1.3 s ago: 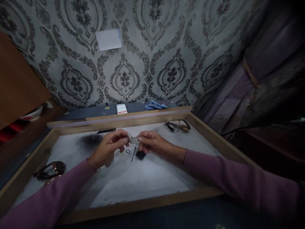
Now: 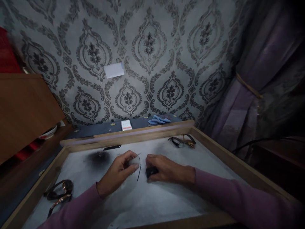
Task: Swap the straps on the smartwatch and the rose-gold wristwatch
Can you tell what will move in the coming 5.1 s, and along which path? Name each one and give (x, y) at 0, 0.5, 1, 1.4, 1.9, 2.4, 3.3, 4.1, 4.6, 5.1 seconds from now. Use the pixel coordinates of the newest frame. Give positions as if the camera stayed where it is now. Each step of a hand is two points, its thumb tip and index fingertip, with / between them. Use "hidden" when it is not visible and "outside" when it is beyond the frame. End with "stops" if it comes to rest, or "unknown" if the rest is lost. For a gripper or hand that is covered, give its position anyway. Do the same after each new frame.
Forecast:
black square smartwatch body: (152, 171) (150, 168) (148, 163) (147, 163) (148, 162) (148, 160) (147, 165) (149, 159) (151, 158) (149, 160)
grey strap half with buckle: (134, 162) (141, 170) (139, 167) (135, 163) (130, 158) (132, 160) (135, 169) (135, 161) (137, 160) (134, 163)
left hand: (140, 165)/(139, 164) (142, 172)/(147, 169) (138, 172)/(138, 176) (131, 171)/(130, 178) (133, 158)/(133, 165) (136, 160)/(135, 168) (140, 171)/(135, 179) (139, 158)/(138, 163) (139, 154)/(136, 161) (139, 161)/(134, 164)
right hand: (148, 181)/(149, 171) (145, 170)/(147, 170) (140, 167)/(144, 170) (141, 168)/(144, 171) (143, 166)/(143, 166) (141, 164)/(143, 165) (138, 168)/(142, 171) (138, 159)/(143, 163) (138, 157)/(143, 162) (138, 158)/(143, 166)

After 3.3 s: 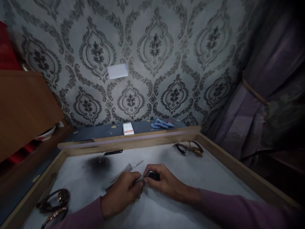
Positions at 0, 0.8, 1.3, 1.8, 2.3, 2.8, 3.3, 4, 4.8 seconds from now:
black square smartwatch body: (153, 176) (155, 169) (158, 169) (155, 171) (152, 176) (149, 180) (148, 181) (151, 184) (151, 188)
grey strap half with buckle: (139, 180) (139, 172) (142, 171) (139, 174) (135, 172) (138, 177) (139, 177) (142, 180) hidden
left hand: (145, 183)/(139, 192) (145, 169)/(142, 173) (145, 165)/(141, 172) (145, 173)/(139, 175) (141, 173)/(135, 180) (141, 178)/(138, 185) (140, 178)/(139, 185) (142, 181)/(143, 188) (140, 181)/(139, 191)
right hand: (142, 180)/(147, 183) (143, 169)/(147, 173) (144, 168)/(149, 173) (144, 169)/(148, 177) (144, 180)/(143, 178) (144, 184)/(145, 188) (143, 186)/(144, 190) (143, 188)/(144, 191) (144, 189)/(146, 193)

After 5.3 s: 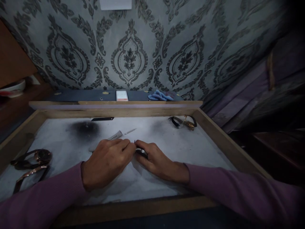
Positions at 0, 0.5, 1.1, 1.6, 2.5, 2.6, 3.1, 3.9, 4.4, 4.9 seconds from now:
left hand: (129, 146)/(128, 156) (130, 148)/(127, 156) (129, 149)/(130, 155) (132, 148)/(131, 157) (135, 152)/(132, 155) (136, 153)/(132, 155) (130, 151)/(130, 158) (127, 152)/(132, 156) (126, 154)/(133, 159) (127, 156)/(134, 157)
right hand: (134, 153)/(136, 157) (132, 153)/(133, 156) (131, 146)/(129, 150) (135, 136)/(130, 147) (135, 136)/(132, 153) (134, 136)/(131, 152) (136, 138)/(128, 152) (135, 138)/(131, 155) (132, 140)/(126, 154) (133, 138)/(127, 151)

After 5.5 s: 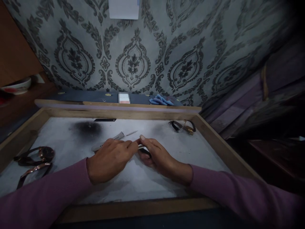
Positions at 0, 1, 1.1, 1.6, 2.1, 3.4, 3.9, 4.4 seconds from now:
black square smartwatch body: (144, 150) (141, 152) (140, 152) (142, 148) (148, 131) (136, 138) (139, 138) (141, 135)
grey strap half with buckle: hidden (132, 162) (132, 163) (134, 161) (140, 154) hidden (161, 174) hidden
grey strap half with holes: (115, 139) (115, 139) (115, 139) (115, 139) (115, 139) (116, 139) (123, 139) (133, 128)
left hand: (128, 150)/(134, 152) (133, 144)/(135, 154) (133, 145)/(135, 156) (147, 140)/(139, 157) (150, 151)/(137, 163) (112, 135)/(109, 138) (118, 141)/(115, 141) (133, 128)/(128, 135)
right hand: (137, 135)/(135, 147) (138, 140)/(127, 137) (137, 146)/(126, 141) (138, 164)/(129, 136) (144, 133)/(135, 134) (134, 141)/(136, 145) (136, 138)/(136, 145) (140, 136)/(138, 142)

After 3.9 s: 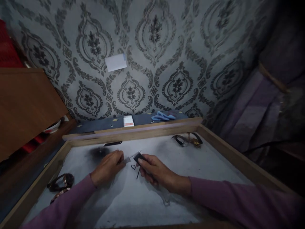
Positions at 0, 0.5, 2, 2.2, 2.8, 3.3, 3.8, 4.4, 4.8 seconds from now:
black square smartwatch body: (140, 158) (140, 155) (140, 159) (140, 160) (140, 160) (139, 163) (139, 164) (137, 164) (136, 163)
grey strap half with holes: (126, 160) (131, 150) (131, 157) (131, 157) (130, 155) (132, 157) (133, 156) (133, 154) (131, 157)
left hand: (123, 163)/(120, 163) (132, 149)/(131, 156) (132, 160)/(127, 168) (132, 160)/(127, 168) (131, 158)/(126, 166) (132, 160)/(131, 166) (132, 160)/(133, 164) (130, 160)/(130, 161) (125, 162)/(127, 163)
right hand: (135, 158)/(139, 165) (138, 156)/(140, 162) (138, 160)/(143, 167) (139, 161)/(143, 167) (137, 164)/(140, 169) (136, 165)/(137, 168) (136, 167)/(134, 167) (134, 167)/(136, 173) (134, 165)/(139, 172)

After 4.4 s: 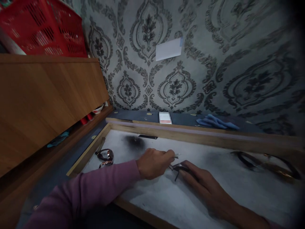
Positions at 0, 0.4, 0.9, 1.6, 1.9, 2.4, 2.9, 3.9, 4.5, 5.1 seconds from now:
black square smartwatch body: (181, 168) (181, 167) (186, 156) (193, 152) (194, 152) (189, 154) (189, 156) (188, 165) (187, 166) (186, 166)
grey strap half with holes: (175, 156) (171, 158) (164, 145) hidden hidden hidden (170, 150) (176, 159) (176, 162) (176, 166)
left hand: (171, 161)/(170, 161) (163, 160)/(165, 162) (163, 149)/(164, 150) (171, 167)/(172, 170) (169, 167)/(171, 173) (168, 164)/(172, 171) (174, 146)/(172, 158) (176, 160)/(174, 168) (175, 165)/(173, 174) (171, 168)/(171, 174)
right hand: (178, 170)/(178, 176) (179, 168)/(183, 177) (183, 158)/(187, 165) (190, 152)/(194, 160) (190, 152)/(192, 160) (187, 152)/(186, 161) (189, 157)/(189, 168) (186, 166)/(179, 166) (185, 169)/(177, 164) (184, 169)/(176, 164)

